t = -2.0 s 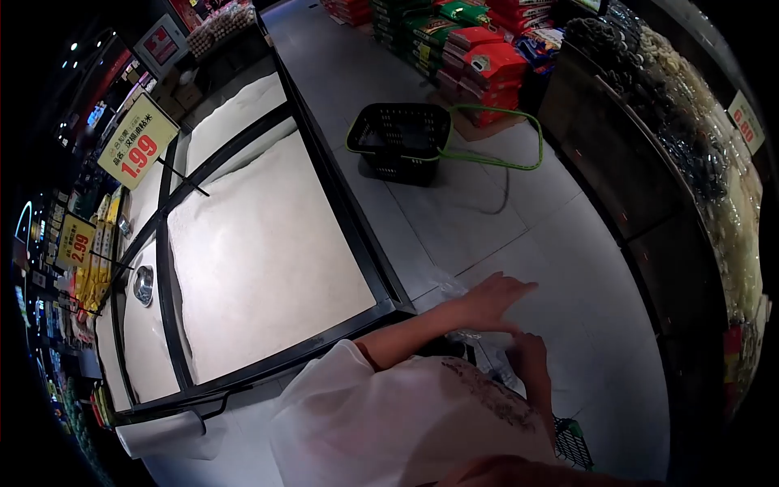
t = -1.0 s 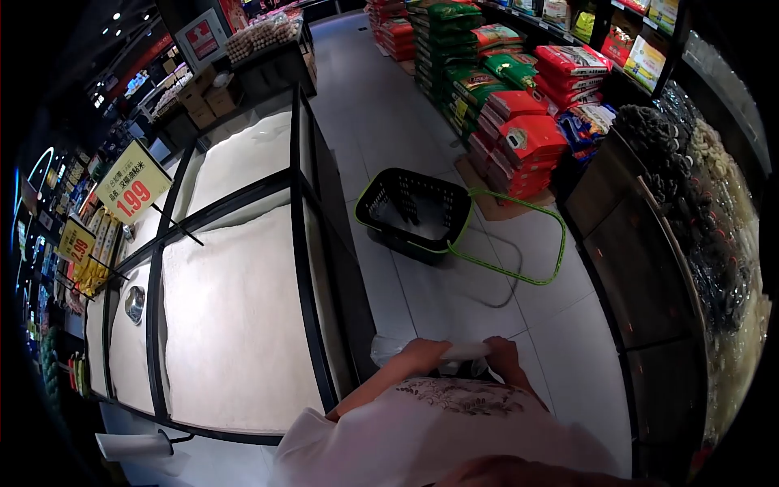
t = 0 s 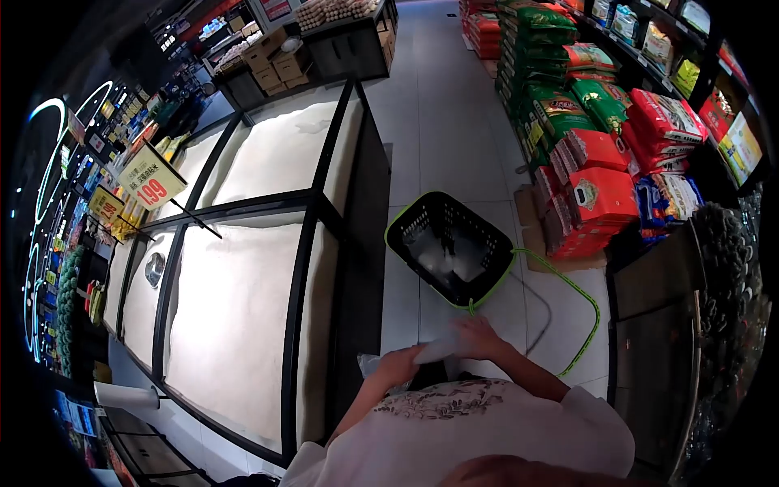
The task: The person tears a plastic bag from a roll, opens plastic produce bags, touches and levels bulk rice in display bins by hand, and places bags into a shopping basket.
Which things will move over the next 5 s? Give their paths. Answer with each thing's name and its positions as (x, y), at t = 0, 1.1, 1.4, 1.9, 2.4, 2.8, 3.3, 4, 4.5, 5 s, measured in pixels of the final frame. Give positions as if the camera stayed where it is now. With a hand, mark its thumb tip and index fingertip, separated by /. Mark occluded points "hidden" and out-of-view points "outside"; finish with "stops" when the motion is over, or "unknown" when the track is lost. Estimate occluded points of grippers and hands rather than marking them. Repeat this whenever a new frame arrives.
clear plastic produce bag: (432, 352) (514, 194) (505, 205) (429, 243) stops
clear plastic bag with green print: (466, 258) (466, 258) (466, 258) (466, 258) (462, 258) (458, 281) (481, 242) (374, 147) (218, 230) (247, 263)
left hand: (420, 364)/(426, 349) (314, 237)/(299, 218) (319, 228)/(306, 210) (317, 228)/(302, 220) (313, 233)/(297, 225) (313, 232)/(296, 224) (317, 229)/(302, 221) (308, 230)/(296, 221) (223, 284)/(234, 273) (217, 287)/(217, 284)
right hand: (454, 350)/(455, 327) (502, 201)/(505, 203) (497, 216)/(502, 216) (450, 249)/(448, 246) (456, 240)/(462, 229) (465, 253)/(468, 254) (483, 209)/(482, 218) (310, 85)/(308, 103) (157, 183)/(164, 200) (223, 270)/(229, 273)

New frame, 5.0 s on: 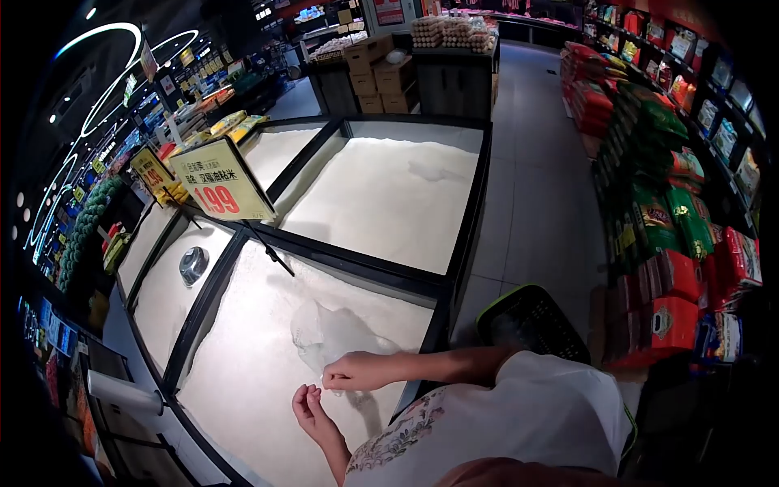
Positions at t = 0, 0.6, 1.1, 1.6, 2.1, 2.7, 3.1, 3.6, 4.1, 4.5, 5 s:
clear plastic bag with green print: (335, 337) (330, 343) (345, 351) (344, 352) (362, 360) (368, 366) (358, 372) (361, 374) (368, 373) (370, 379) (375, 379)
left hand: (314, 396)/(310, 387) (340, 373)/(337, 368) (337, 383)/(323, 366) (350, 378)/(349, 370) (368, 365)/(363, 367) (382, 359)/(385, 351) (354, 374)/(356, 369) (384, 369)/(386, 360) (383, 357)/(378, 348) (388, 364)/(388, 360) (363, 375)/(374, 367)
right hand: (333, 385)/(338, 386) (341, 365)/(320, 350) (358, 372)/(351, 364) (366, 388)/(366, 385) (383, 390)/(384, 385) (373, 430)/(373, 424) (373, 424)/(375, 418) (371, 397)/(365, 382) (404, 362)/(402, 360) (403, 362)/(401, 361) (389, 349)/(386, 347)

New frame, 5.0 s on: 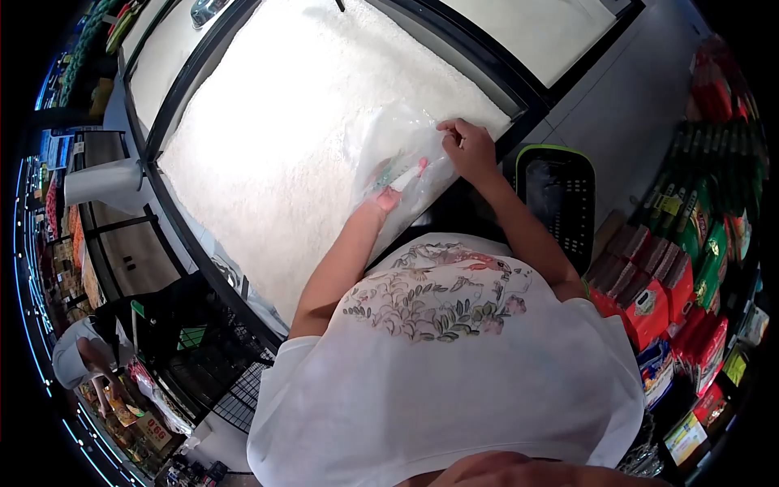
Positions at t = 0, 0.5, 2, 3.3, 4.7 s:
clear plastic bag with green print: (397, 161) (393, 157) (396, 163) (412, 151) outside
left hand: (395, 153)/(410, 148) (381, 158)/(408, 150) (351, 178)/(356, 166) (401, 180)/(405, 160) outside
right hand: (449, 136)/(445, 131) (446, 133)/(441, 125) (411, 187)/(412, 149) (399, 223)/(389, 204) (583, 159)/(572, 150)

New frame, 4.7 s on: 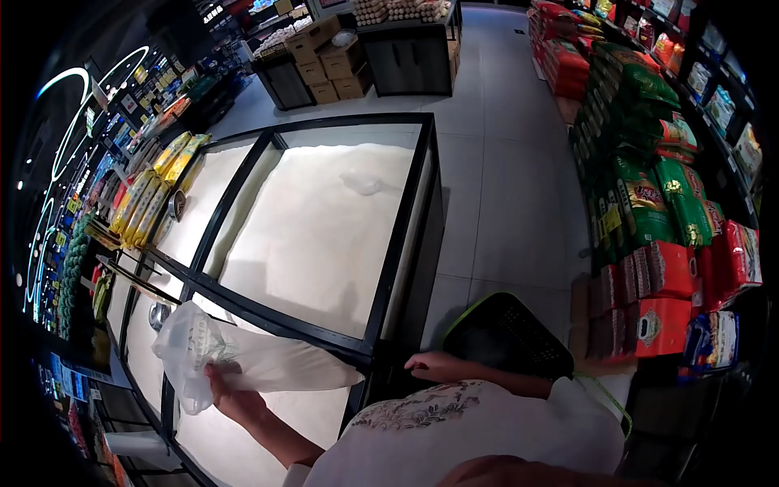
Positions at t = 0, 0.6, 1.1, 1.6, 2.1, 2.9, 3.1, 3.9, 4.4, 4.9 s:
clear plastic bag with green print: (237, 356) (253, 274) (293, 222) (296, 239) (323, 278) (323, 284) stops
left hand: (206, 368)/(205, 354) (230, 289)/(231, 273) (269, 210)/(272, 192) (260, 244)/(258, 245) (349, 296)/(348, 301) (379, 306)/(377, 312) (377, 306)/(376, 311) (376, 303)/(375, 306) stops
right hand: (414, 374)/(409, 367) (370, 312)/(359, 326) (366, 238)/(346, 256) (350, 241)/(344, 250) (353, 246)/(355, 244) (369, 254)/(363, 251) (369, 253)/(365, 252) (370, 252)/(368, 252) stops

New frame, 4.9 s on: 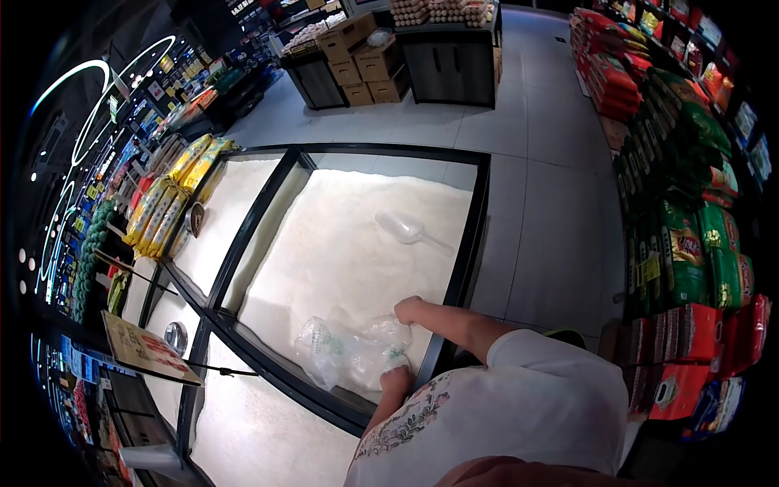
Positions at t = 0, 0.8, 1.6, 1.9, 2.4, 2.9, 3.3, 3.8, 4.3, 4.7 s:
clear plastic bag with green print: (353, 351) (354, 352) (345, 332) (357, 333) (364, 335) (336, 320) (330, 312) (328, 309) stops
left hand: (410, 373)/(407, 375) (401, 366)/(395, 371) (298, 357)/(303, 366) (316, 362)/(320, 370) (338, 361)/(331, 354) (288, 348)/(285, 344) (261, 348)/(266, 343) (266, 352)/(270, 350) (272, 353)/(269, 351) (279, 356)/(275, 352)
right hand: (410, 320)/(408, 317) (408, 320)/(408, 317) (372, 255)/(378, 261) (379, 279)/(384, 276) (376, 304)/(378, 301) (346, 268)/(349, 270) (346, 266)/(350, 265) (342, 278)/(346, 268) (343, 286)/(347, 271) (343, 291)/(350, 277)

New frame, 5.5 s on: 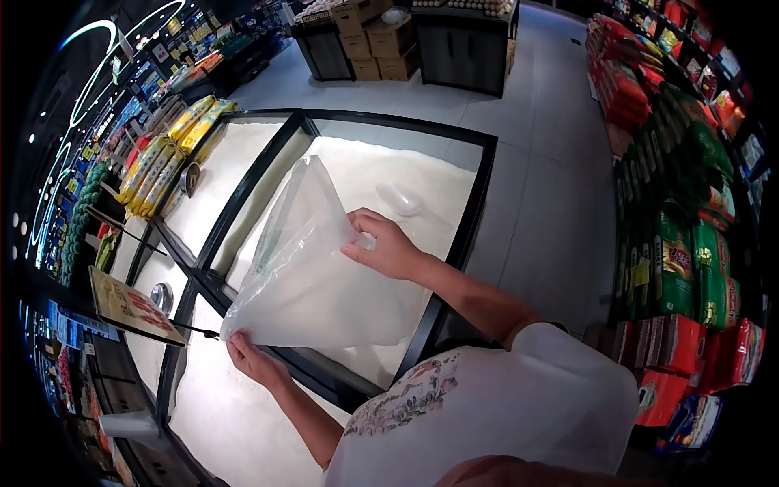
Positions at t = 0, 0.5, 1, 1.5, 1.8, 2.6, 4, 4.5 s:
clear plastic bag with green print: (319, 274) (325, 273) (342, 284) (343, 272) (347, 261) (353, 296) (350, 263) (347, 273)
left hand: (234, 335)/(238, 323) (252, 325)/(258, 322) (262, 321)/(256, 312) (278, 312)/(251, 298) (277, 308)/(265, 300) (269, 303)/(272, 300) (293, 328)/(286, 313) (353, 323)/(362, 318)
right hand: (349, 249)/(354, 239) (358, 253)/(361, 235) (347, 241)/(347, 237) (352, 221)/(351, 223) (352, 214)/(351, 213) (368, 232)/(363, 207) (346, 200)/(347, 199) (339, 203)/(341, 202)

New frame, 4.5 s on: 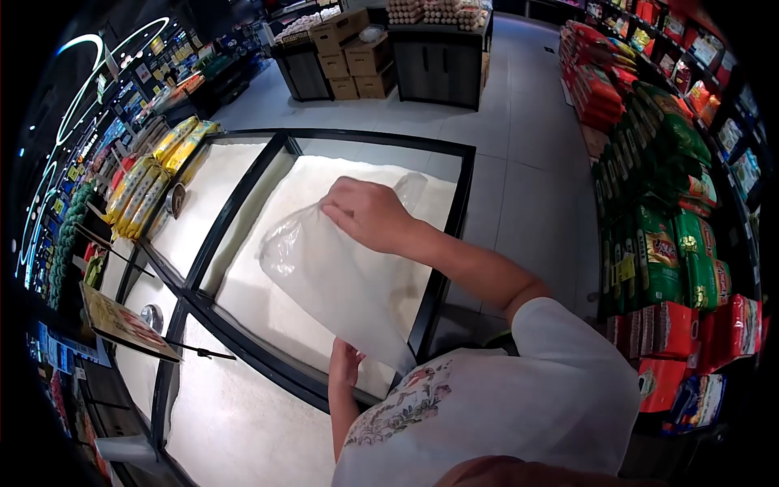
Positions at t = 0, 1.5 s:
left hand: (346, 333)/(354, 328) (312, 342)/(321, 331)
right hand: (332, 208)/(332, 207) (343, 223)/(345, 221)

